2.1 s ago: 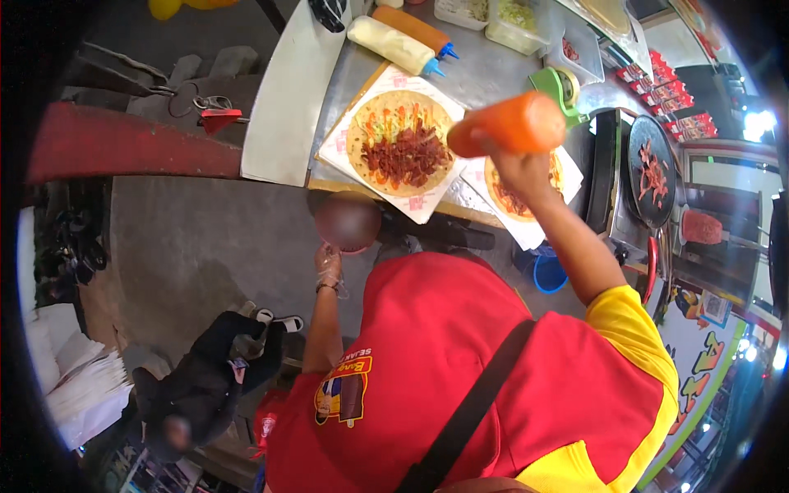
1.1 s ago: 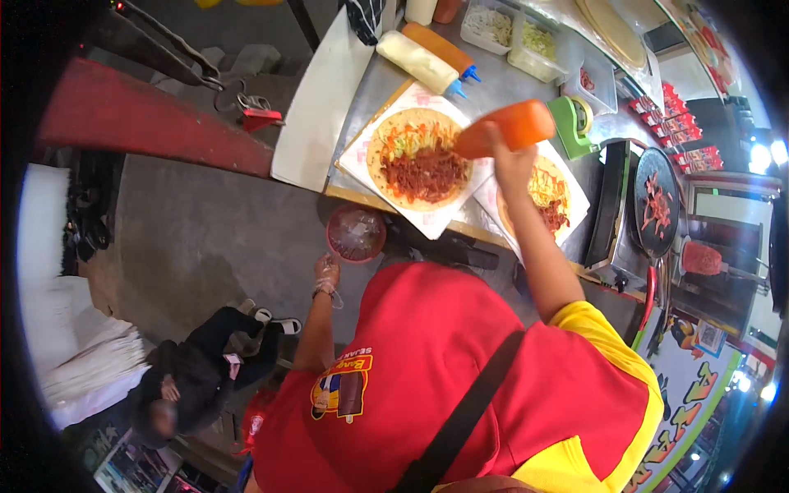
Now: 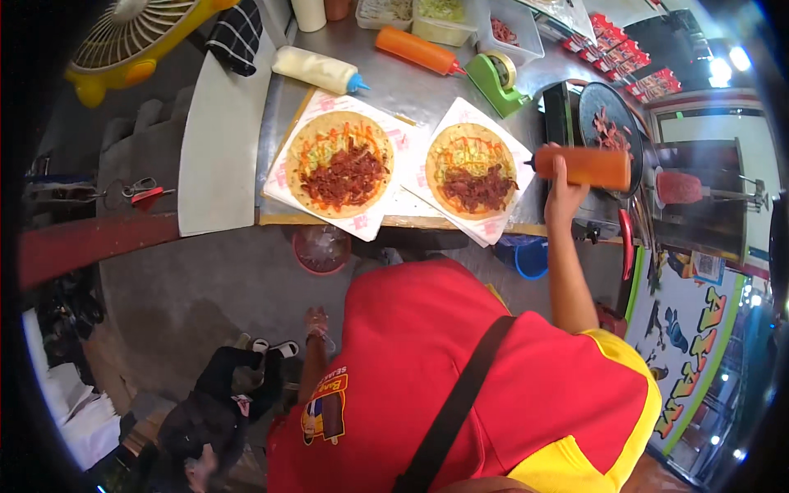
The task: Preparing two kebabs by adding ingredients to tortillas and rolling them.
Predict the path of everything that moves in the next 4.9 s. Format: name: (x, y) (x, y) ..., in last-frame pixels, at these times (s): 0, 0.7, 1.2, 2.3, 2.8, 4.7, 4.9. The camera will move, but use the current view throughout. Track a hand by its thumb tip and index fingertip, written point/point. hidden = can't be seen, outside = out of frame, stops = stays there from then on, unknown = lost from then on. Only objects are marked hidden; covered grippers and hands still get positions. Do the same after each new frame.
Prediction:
dark orange sauce bottle with blue cap: (582, 168) (381, 146) (397, 53) (364, 46) stops
white mayonnaise squeeze bottle: (317, 70) (317, 70) (317, 70) (534, 163) (586, 180) (546, 148) (508, 126)
left hand: (323, 310)/(319, 309) (328, 258)/(325, 257) (301, 303)/(296, 296) (332, 260)/(333, 263) (422, 251)/(422, 257) (313, 265)/(315, 267) (318, 280)/(316, 283)
right hand: (543, 150)/(541, 143) (359, 166)/(373, 136) (384, 73)/(406, 54) (513, 156)/(533, 128) (571, 167)/(583, 144) (521, 143)/(540, 135) (439, 114)/(449, 83)

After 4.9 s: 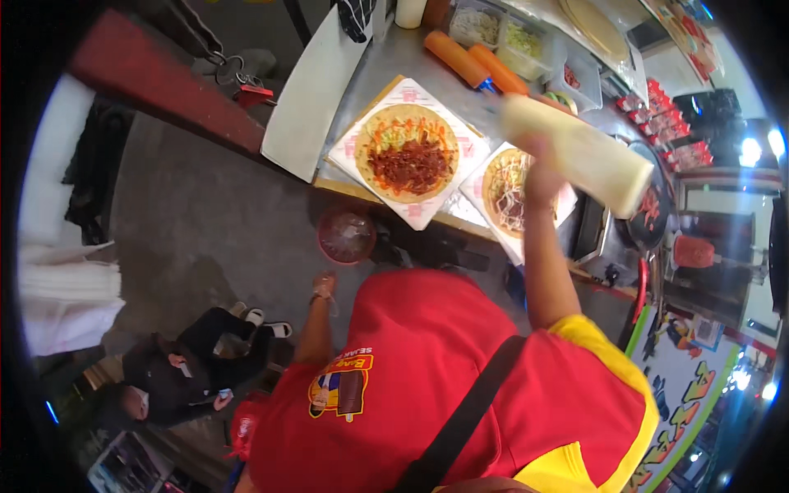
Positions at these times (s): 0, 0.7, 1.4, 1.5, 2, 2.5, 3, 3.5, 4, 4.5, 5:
white mayonnaise squeeze bottle: (574, 154) (456, 101) (477, 144) (513, 98) (501, 101) (468, 90) (489, 140) (493, 97) (420, 54) (434, 62) (434, 62)
metal tongs with red grips: hidden hidden hidden hidden hidden hidden hidden hidden hidden (677, 280) (671, 254)
left hand: (336, 264)/(333, 266) (334, 292)/(336, 297) (332, 274)/(331, 281) (329, 272)/(332, 281) (334, 267)/(334, 273) (329, 260)/(329, 268) (322, 256)/(322, 255) (303, 280)/(301, 278) (323, 271)/(325, 274) (363, 247)/(360, 245) (415, 283)/(410, 286)
right hand: (523, 128)/(535, 106) (418, 120)/(437, 97) (450, 126)/(465, 104) (464, 115)/(479, 96) (465, 117)/(481, 101) (438, 103)/(445, 89) (460, 137)/(482, 119) (470, 95)/(477, 89) (421, 70)/(454, 43) (650, 225)/(646, 227) (661, 257)/(658, 255)

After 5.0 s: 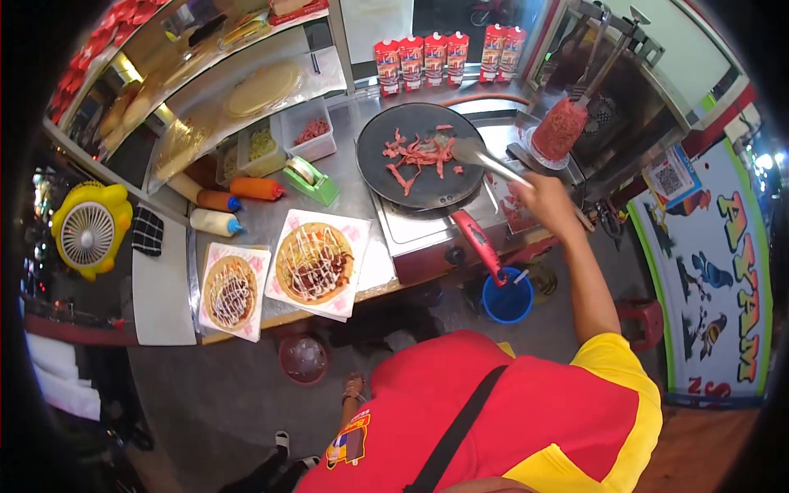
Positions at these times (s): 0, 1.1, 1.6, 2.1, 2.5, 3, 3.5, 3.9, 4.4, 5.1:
black pan with red handle: (420, 155) (420, 155) (420, 155) (427, 152) (480, 147) (440, 129) (412, 149) stops
bunch of red meat slices: (420, 153) (420, 153) (420, 153) (420, 153) (506, 184) (525, 201) stops
metal tongs with red grips: (499, 169) (487, 157) (492, 134) (501, 153) (540, 213) (567, 199) (574, 181) (525, 167) (552, 243) (558, 298)
left hand: (362, 368)/(361, 372) (343, 364)/(346, 368) (408, 324)/(408, 328) (472, 216)/(485, 220) (508, 269)/(502, 276) (487, 255)/(484, 268) (436, 221)/(453, 227) (406, 250)/(422, 260) (255, 179)/(254, 179) (277, 94)/(272, 91)
right hand: (516, 179)/(521, 178) (503, 165)/(513, 166) (495, 139)/(504, 136) (503, 164)/(509, 156) (528, 252)/(525, 233) (545, 217)/(540, 213) (573, 219)/(565, 219) (538, 176)/(532, 162) (573, 263)/(582, 255) (562, 330)/(571, 323)

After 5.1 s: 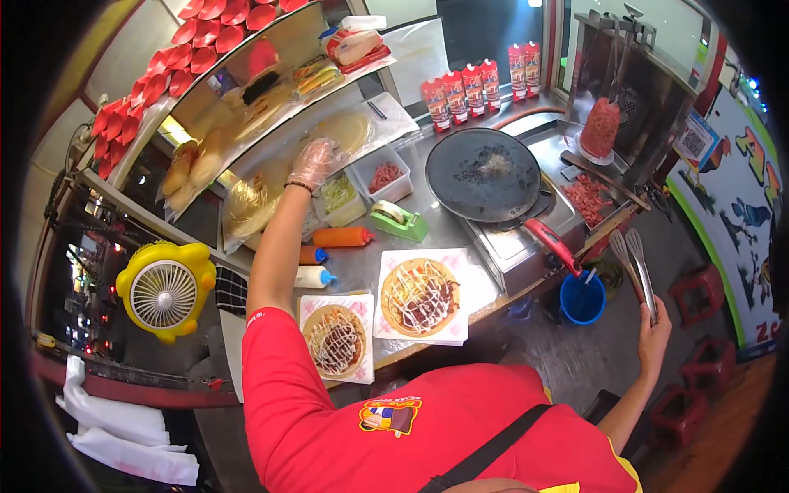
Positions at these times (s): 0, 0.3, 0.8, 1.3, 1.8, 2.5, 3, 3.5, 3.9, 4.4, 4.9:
tortilla with meat and lettuce filling: (420, 297) (420, 297) (420, 297) (420, 297) (420, 297) (420, 297) (419, 296) (411, 285) (412, 281) (414, 279) (402, 283)
metal tongs with red grips: (637, 271) (633, 253) (630, 241) (608, 199) (606, 174) (498, 265) (474, 316) (437, 248) (423, 243) (493, 221) (460, 275)
plain pale tortilla: (339, 136) (336, 137) (344, 134) (480, 173) (488, 172) stops
left hand: (341, 149)/(334, 147) (338, 151)/(337, 150) (337, 142)/(334, 141) (468, 163)/(452, 154) (459, 177)/(446, 170) (392, 321)/(393, 317) (407, 330)/(407, 315) (393, 305)/(391, 309) (433, 295)/(415, 270) (433, 290)/(418, 271) (328, 326)/(314, 321)
right hand: (646, 299)/(651, 292) (645, 281)/(649, 275) (643, 267)/(647, 259) (634, 221)/(633, 211) (627, 205)/(614, 202) (534, 280)/(531, 258) (502, 310)/(490, 298) (453, 235)/(448, 225) (437, 231)/(433, 222) (526, 224)/(523, 204) (493, 279)/(489, 261)

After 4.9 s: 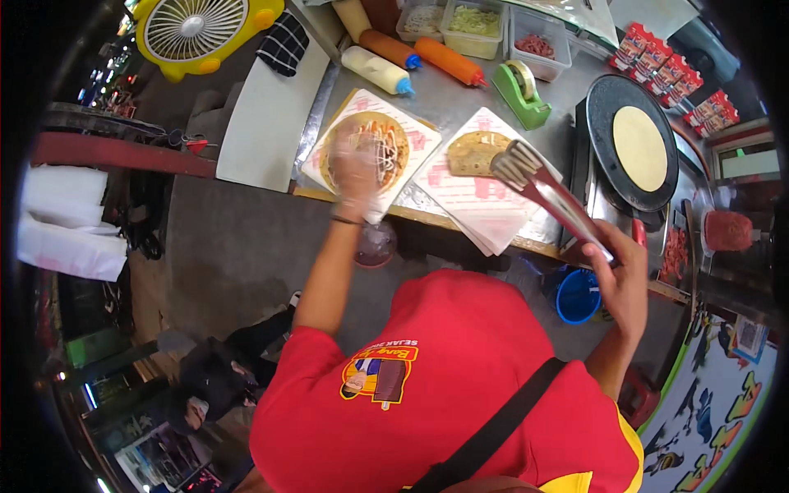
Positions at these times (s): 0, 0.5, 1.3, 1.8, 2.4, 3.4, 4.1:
tortilla with meat and lettuce filling: (367, 154) (368, 159) (365, 146) (368, 142) (380, 141) (387, 165) (382, 183)
metal tongs with red grips: (552, 201) (435, 202) (400, 168) (410, 91) (434, 23) stops
left hand: (370, 137)/(357, 122) (322, 162)/(330, 156) (336, 166)/(338, 160) (378, 169)/(374, 137) (386, 162)/(383, 134) (373, 175)/(380, 150) (371, 204)/(377, 171)
right hand: (586, 242)/(593, 220) (460, 221)/(466, 199) (440, 175)/(439, 160) (439, 95)/(446, 92) (381, 105)/(392, 100) (386, 121)/(394, 122) (382, 213)/(388, 210)

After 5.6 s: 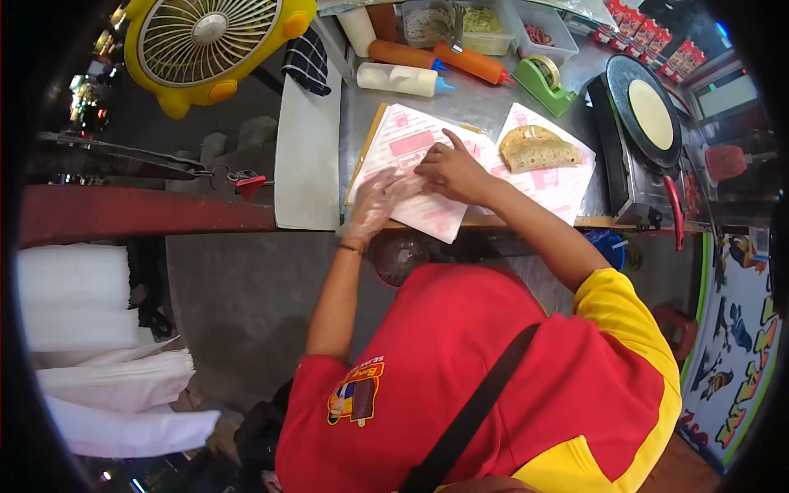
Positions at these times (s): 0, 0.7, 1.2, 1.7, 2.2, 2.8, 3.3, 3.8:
white wrapping paper with pink print: (413, 173) (409, 177) (419, 168) (414, 165) (423, 156) (417, 152) (416, 158) (406, 155)
left hand: (404, 184)/(396, 167) (376, 190)/(356, 192) (393, 182)/(391, 176) (379, 170)/(376, 153) (437, 148)/(423, 144) (402, 164)/(391, 140) (391, 161)/(386, 148) (384, 164)/(380, 149)
right hand: (427, 184)/(415, 168) (418, 175)/(415, 163) (415, 178)/(411, 165) (409, 162)/(407, 149) (419, 128)/(413, 131) (436, 146)/(427, 137) (428, 141)/(427, 135) (428, 142)/(424, 130)

